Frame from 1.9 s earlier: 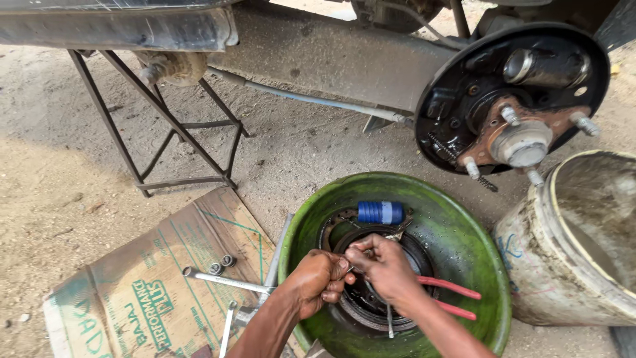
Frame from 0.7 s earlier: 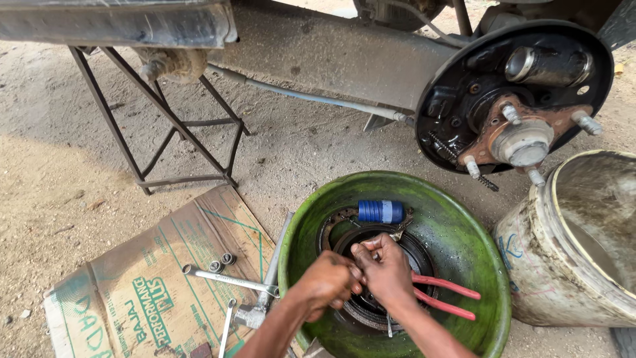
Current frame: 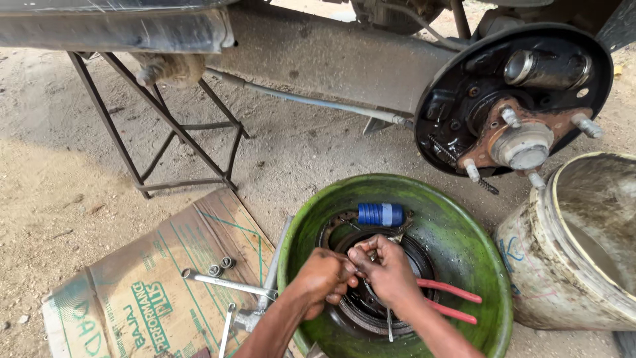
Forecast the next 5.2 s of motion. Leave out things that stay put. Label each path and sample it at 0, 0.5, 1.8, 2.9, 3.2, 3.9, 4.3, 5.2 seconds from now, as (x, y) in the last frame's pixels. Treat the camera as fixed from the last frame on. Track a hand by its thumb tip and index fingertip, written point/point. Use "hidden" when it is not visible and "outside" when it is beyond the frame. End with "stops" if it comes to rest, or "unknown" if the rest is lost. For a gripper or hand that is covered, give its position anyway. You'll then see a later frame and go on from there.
small dark piece of sandpaper: hidden hidden hidden (371, 247) (354, 243) hidden hidden hidden
left hand: (349, 266)/(356, 274) (342, 262)/(349, 273) (341, 261)/(344, 266) (331, 257)/(345, 252) (327, 246)/(342, 255) (329, 246)/(346, 252) (326, 247)/(343, 247) (326, 244)/(340, 248)
right hand: (353, 251)/(357, 253) (350, 257)/(350, 258) (346, 248)/(348, 248) (358, 249)/(354, 234) (340, 248)/(338, 238) (341, 255)/(341, 255) (339, 253)/(342, 265) (344, 248)/(349, 263)

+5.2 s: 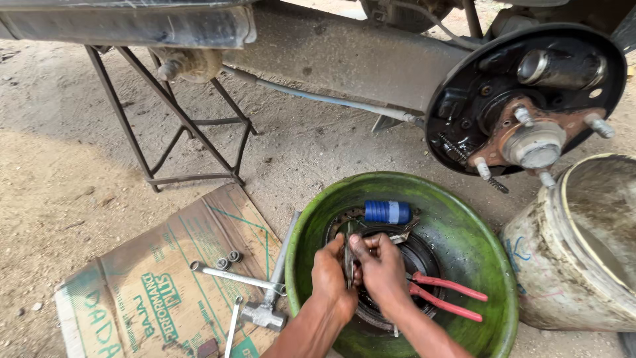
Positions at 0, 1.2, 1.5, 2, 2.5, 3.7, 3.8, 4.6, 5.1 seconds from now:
flat metal brake adjuster strut: (349, 259) (345, 249) (345, 252) (345, 259) (342, 252) (347, 269) (346, 250) (338, 248) (341, 252)
left hand: (338, 237)/(352, 241) (335, 235)/(351, 235) (335, 241)/(353, 240) (340, 241)/(357, 250) (337, 239)/(351, 244) (351, 244)/(364, 243) (341, 237)/(354, 243) (330, 237)/(342, 246) (333, 242)/(344, 248)
right hand: (355, 241)/(360, 255) (346, 261)/(353, 265) (345, 265)/(356, 271) (347, 255)/(352, 255) (339, 272)/(342, 264) (349, 252)/(349, 253) (347, 269)/(350, 271) (342, 266)/(345, 260) (348, 267)/(350, 264)

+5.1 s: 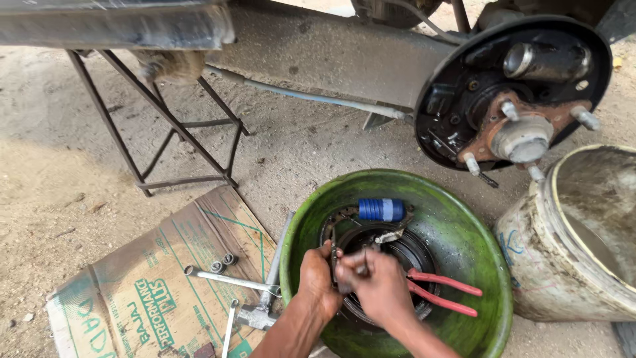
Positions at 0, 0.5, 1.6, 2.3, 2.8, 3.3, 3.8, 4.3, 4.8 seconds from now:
flat metal brake adjuster strut: (334, 257) (336, 259) (338, 262) (326, 261) (325, 248) (332, 270) (318, 264) (311, 273) (331, 266)
left hand: (326, 247)/(338, 252) (329, 245)/(342, 246) (334, 241)/(343, 250) (316, 244)/(340, 244) (316, 246)/(337, 238) (325, 252)/(348, 249) (311, 244)/(333, 246) (303, 255)/(324, 257) (316, 247)/(339, 259)
right hand: (341, 271)/(344, 268) (341, 263)/(343, 257) (355, 258)/(354, 250) (344, 299)/(331, 262) (356, 309)/(333, 252) (350, 282)/(337, 260) (365, 251)/(366, 241) (371, 273)/(356, 259) (346, 271)/(343, 255)

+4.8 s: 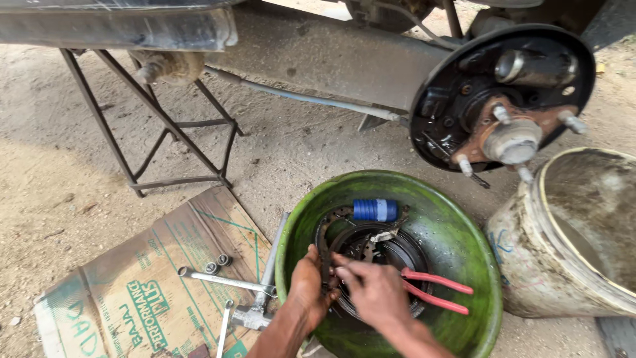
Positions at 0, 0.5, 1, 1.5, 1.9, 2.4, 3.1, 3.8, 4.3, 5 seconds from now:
flat metal brake adjuster strut: (326, 266) (331, 266) (345, 270) (343, 270) (343, 270) (340, 280) (343, 279) (345, 265) (348, 274) (354, 266)
small dark piece of sandpaper: hidden hidden hidden hidden hidden (353, 272) (351, 270) (360, 258) (361, 262) (359, 252)
left hand: (311, 248)/(334, 259) (292, 235)/(342, 257) (312, 232)/(360, 264) (309, 227)/(362, 263) (305, 228)/(361, 261) (338, 258)/(354, 262) (339, 252)/(360, 265) (321, 235)/(349, 264) (348, 253)/(355, 267) (332, 242)/(364, 261)
right hand: (341, 271)/(337, 256) (343, 286)/(337, 287) (364, 285)/(353, 288) (372, 279)/(354, 274) (373, 287)/(352, 272) (351, 285)/(347, 265) (346, 263)/(348, 262) (356, 254)/(360, 250) (359, 251)/(366, 250) (358, 240)/(367, 245)

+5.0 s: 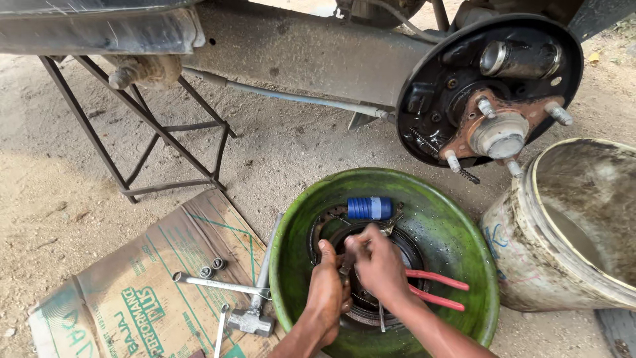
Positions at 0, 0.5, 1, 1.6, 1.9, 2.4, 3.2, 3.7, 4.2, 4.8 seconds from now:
flat metal brake adjuster strut: (346, 266) (341, 270) (343, 265) (341, 263) (340, 257) (336, 277) (344, 254) (333, 255) stops
left hand: (322, 243)/(357, 261) (316, 239)/(351, 258) (319, 238)/(345, 273) (328, 246)/(349, 258) (321, 243)/(350, 262) (332, 253)/(345, 265) (338, 247)/(340, 250) (321, 239)/(341, 242) (324, 240)/(342, 240) (326, 243)/(340, 249)
right hand: (349, 240)/(359, 245) (347, 238)/(355, 242) (352, 238)/(363, 245) (345, 258)/(352, 261) (350, 258)/(354, 260) (344, 262)/(347, 248) (350, 249)/(347, 249) (341, 259)/(338, 252) (340, 250)/(338, 246) (340, 252)/(341, 247)

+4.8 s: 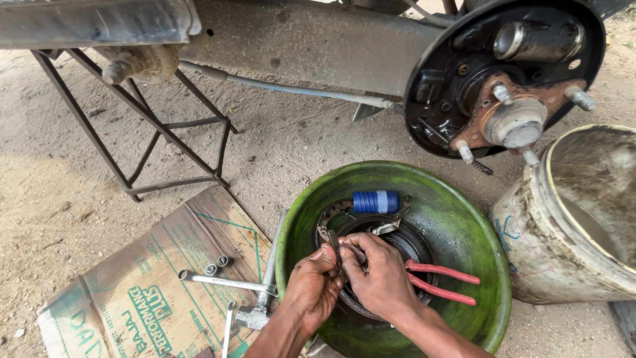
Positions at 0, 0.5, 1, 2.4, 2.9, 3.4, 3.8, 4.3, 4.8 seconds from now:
small dark piece of sandpaper: (358, 255) (360, 262) (364, 261) hidden hidden hidden hidden (344, 270) (340, 268)
left hand: (329, 240)/(343, 245) (336, 244)/(346, 251) (333, 252)/(344, 248) (326, 248)/(336, 245) (328, 257)/(339, 253) (330, 257)/(338, 243) (328, 258)/(337, 251) (322, 252)/(332, 250) (320, 246)/(330, 244)
right hand: (343, 249)/(345, 243) (349, 262)/(348, 252) (352, 258)/(354, 251) (340, 262)/(341, 256) (341, 266)/(343, 262) (348, 263)/(347, 260) (343, 265)/(343, 266) (339, 274)/(344, 265) (339, 270)/(343, 261)

